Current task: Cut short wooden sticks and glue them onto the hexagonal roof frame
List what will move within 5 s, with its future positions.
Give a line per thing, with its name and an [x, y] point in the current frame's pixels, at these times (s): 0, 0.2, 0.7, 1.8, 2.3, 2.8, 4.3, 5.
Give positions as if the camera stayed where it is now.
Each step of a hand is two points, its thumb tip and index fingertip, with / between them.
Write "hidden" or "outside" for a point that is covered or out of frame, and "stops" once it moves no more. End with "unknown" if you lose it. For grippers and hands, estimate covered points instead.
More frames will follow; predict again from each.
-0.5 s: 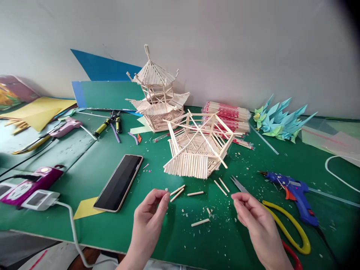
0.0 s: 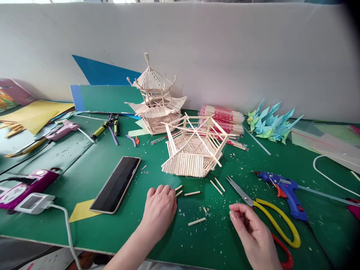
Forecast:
short wooden stick: [178, 194] [177, 194] [235, 217] [217, 199] [214, 187] [216, 190] [200, 159] [201, 159]
blue hot glue gun: [284, 189] [284, 189] [284, 189] [282, 185] [278, 182] [272, 177] stops
left hand: [174, 196]/[174, 204] [171, 197]/[173, 204] [235, 231]/[228, 227] [219, 197]/[215, 207] [214, 188]/[213, 195] [219, 191]/[217, 196] [199, 173]/[197, 180] [205, 173]/[204, 179]
right hand: [232, 213]/[230, 211] [232, 213]/[231, 209] [234, 210]/[232, 221] [284, 195]/[289, 194] [279, 192]/[283, 194] [218, 200]/[218, 214] [203, 165]/[204, 177] [204, 167]/[204, 177]

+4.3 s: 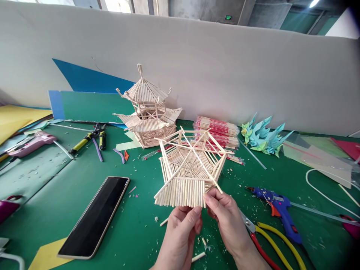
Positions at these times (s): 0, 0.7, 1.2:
short wooden stick: [204, 195] [204, 194] [216, 216]
left hand: [200, 205]/[198, 213] [208, 206]/[206, 211] [217, 227]/[215, 238]
right hand: [205, 194]/[206, 208] [205, 196]/[205, 208] [217, 218]/[213, 225]

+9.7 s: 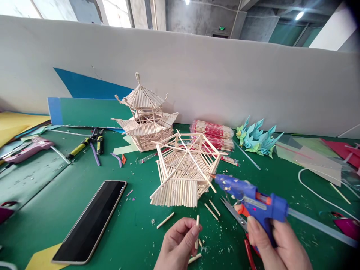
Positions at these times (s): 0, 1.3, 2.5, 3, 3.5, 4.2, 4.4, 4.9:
short wooden stick: [197, 232] [214, 230] [202, 198] stops
left hand: [199, 226]/[200, 231] [211, 225]/[212, 224] [191, 202]/[190, 215] [192, 200]/[192, 211] [192, 203]/[191, 211] [193, 203]/[190, 213] stops

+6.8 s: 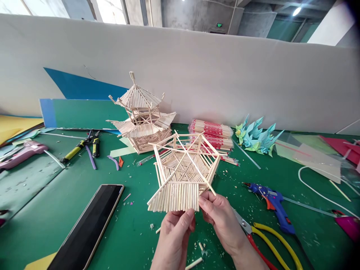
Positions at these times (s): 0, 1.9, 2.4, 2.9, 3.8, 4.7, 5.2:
short wooden stick: hidden [187, 230] [187, 230] [187, 230] [205, 264] [201, 248] [204, 249]

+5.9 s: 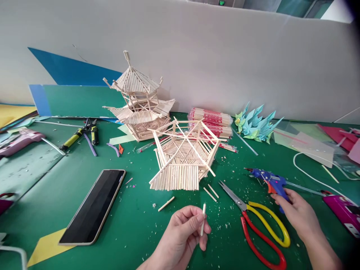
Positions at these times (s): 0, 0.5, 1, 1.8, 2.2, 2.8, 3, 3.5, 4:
short wooden stick: [203, 220] [206, 212] [213, 206] [201, 182] [200, 180] [200, 179] [200, 179] [205, 197] [215, 228]
left hand: [206, 212]/[205, 220] [207, 203]/[206, 211] [211, 206]/[209, 213] [193, 188]/[191, 195] [194, 187]/[193, 194] [193, 185]/[196, 198] [193, 186]/[196, 198] [206, 202]/[207, 214] [218, 233]/[218, 245]
right hand: [274, 192]/[276, 192] [271, 193]/[275, 192] [212, 209]/[212, 218] [201, 178]/[201, 188] [199, 175]/[203, 187] [199, 175]/[204, 186] [199, 175]/[204, 186] [205, 199]/[206, 210] [275, 194]/[282, 190]

